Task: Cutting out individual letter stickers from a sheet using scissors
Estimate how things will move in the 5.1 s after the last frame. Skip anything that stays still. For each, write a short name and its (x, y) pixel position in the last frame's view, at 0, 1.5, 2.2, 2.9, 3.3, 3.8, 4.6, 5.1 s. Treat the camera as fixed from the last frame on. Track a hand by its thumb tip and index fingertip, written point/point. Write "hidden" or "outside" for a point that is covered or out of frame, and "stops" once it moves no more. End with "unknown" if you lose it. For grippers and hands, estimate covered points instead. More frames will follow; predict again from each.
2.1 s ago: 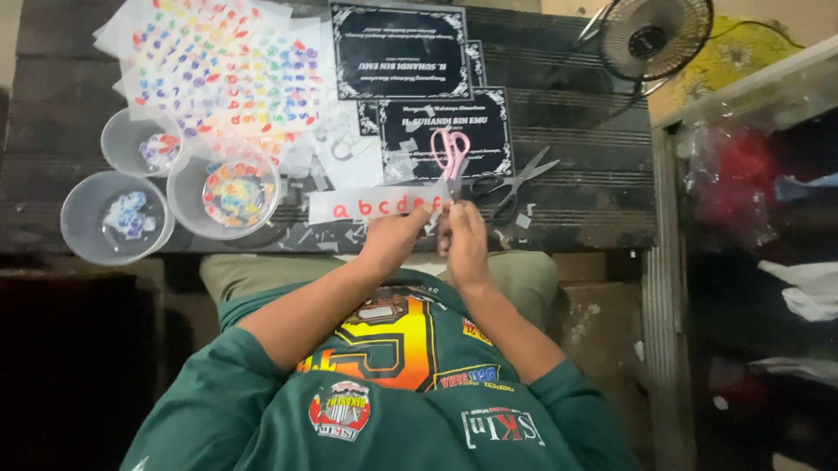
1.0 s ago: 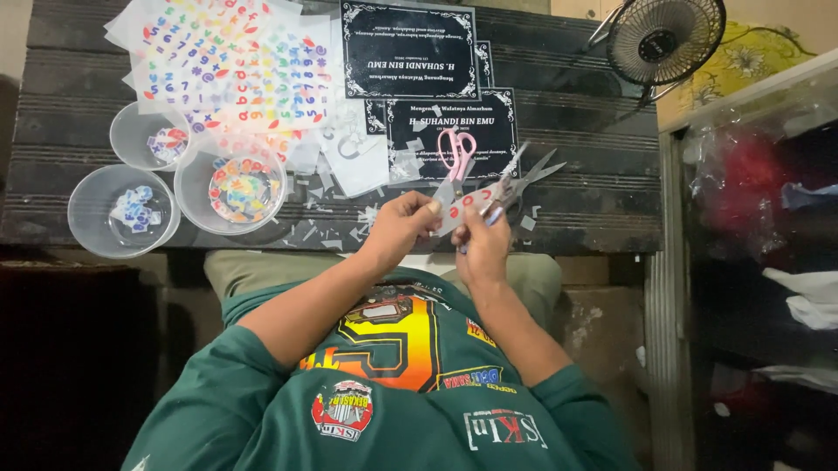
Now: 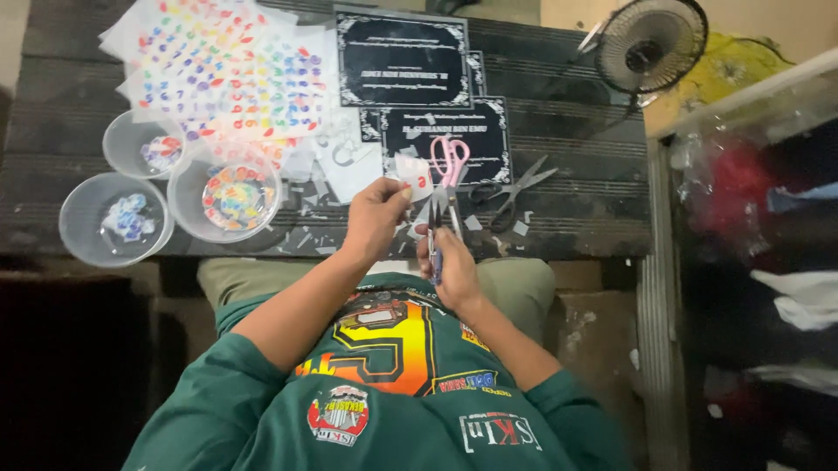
sticker strip with red letters: (412, 175) (436, 185) (448, 200) (447, 196) (448, 197) (463, 195) stops
left hand: (407, 195)/(409, 194) (407, 188)/(411, 184) (418, 203)/(424, 198) (422, 202)/(425, 204) stops
right hand: (440, 235)/(418, 232) (439, 232)/(422, 229) (437, 229)/(425, 254) (439, 228)/(426, 252) (441, 228)/(424, 238) (440, 229)/(423, 241) (440, 228)/(426, 245) (440, 225)/(427, 247)

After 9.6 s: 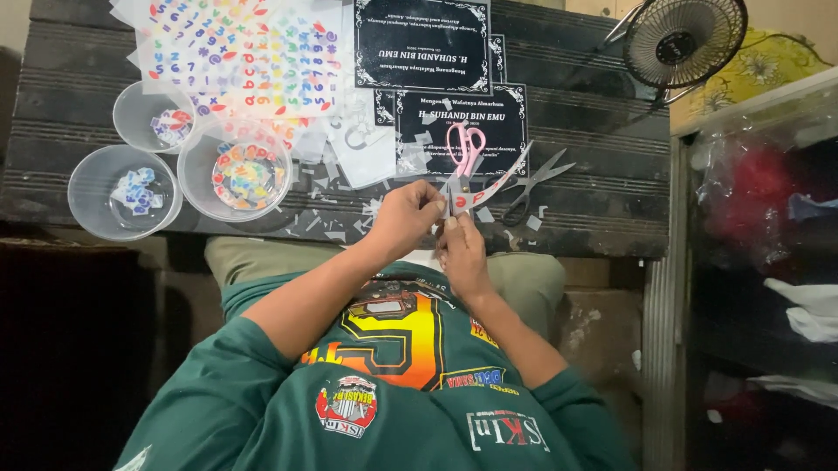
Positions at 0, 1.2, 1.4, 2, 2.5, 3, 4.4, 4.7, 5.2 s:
sticker strip with red letters: (495, 187) (502, 184) (503, 183) (504, 182) (501, 181) (495, 177) (436, 142) stops
left hand: (437, 204)/(439, 207) (441, 210)/(440, 212) (441, 207)/(440, 211) (441, 209)/(440, 212) (440, 213)/(439, 215) (435, 210)/(435, 213) (421, 205)/(421, 209) (420, 202)/(421, 195) (427, 210)/(427, 199)
right hand: (453, 214)/(442, 241) (456, 214)/(445, 239) (455, 213)/(444, 240) (455, 213)/(444, 239) (453, 214)/(443, 239) (448, 210)/(439, 236) (434, 211)/(426, 227) (443, 214)/(429, 220) (440, 216)/(431, 238)

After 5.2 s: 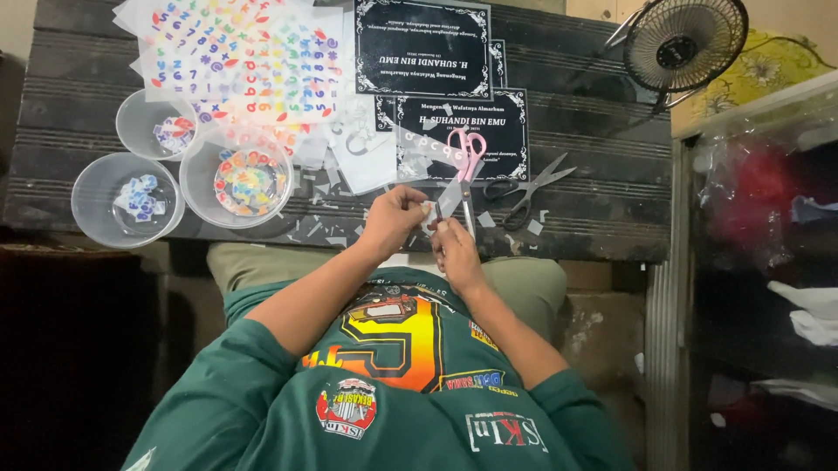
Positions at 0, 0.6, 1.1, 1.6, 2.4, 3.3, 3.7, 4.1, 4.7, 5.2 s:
left hand: (427, 213)/(427, 203) (424, 210)/(425, 199) (429, 213)/(429, 205) (427, 213)/(427, 203) (429, 211)/(430, 204) (424, 209)/(427, 196) (419, 202)/(417, 194) (416, 196)/(413, 196) (429, 209)/(425, 207) (429, 205)/(425, 206)

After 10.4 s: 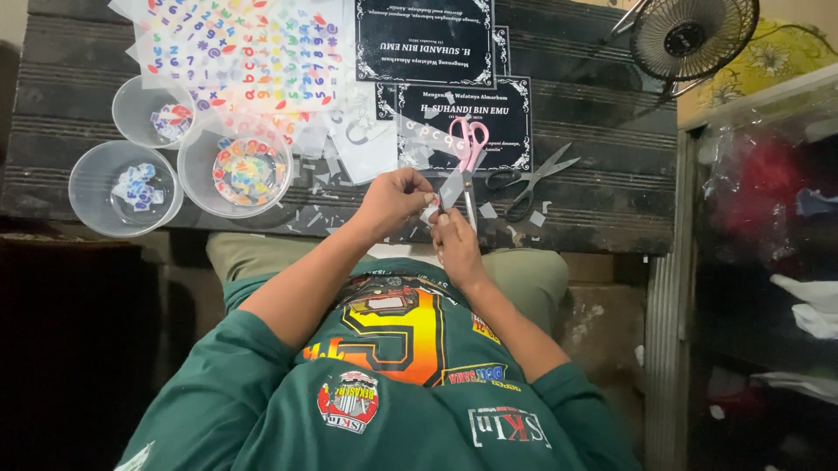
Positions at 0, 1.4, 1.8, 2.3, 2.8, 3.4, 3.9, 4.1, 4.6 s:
small red letter sticker piece: (431, 208) (432, 206) (433, 203) (429, 191) (420, 189) (420, 184) (428, 194) (432, 201) (435, 201)
left hand: (429, 201)/(430, 197) (430, 197)/(431, 191) (429, 195)/(430, 185) (420, 190)/(426, 183) (416, 181)/(417, 173) (418, 182)/(417, 175) (427, 186)/(426, 187) (431, 193)/(429, 194) (432, 195)/(431, 196)

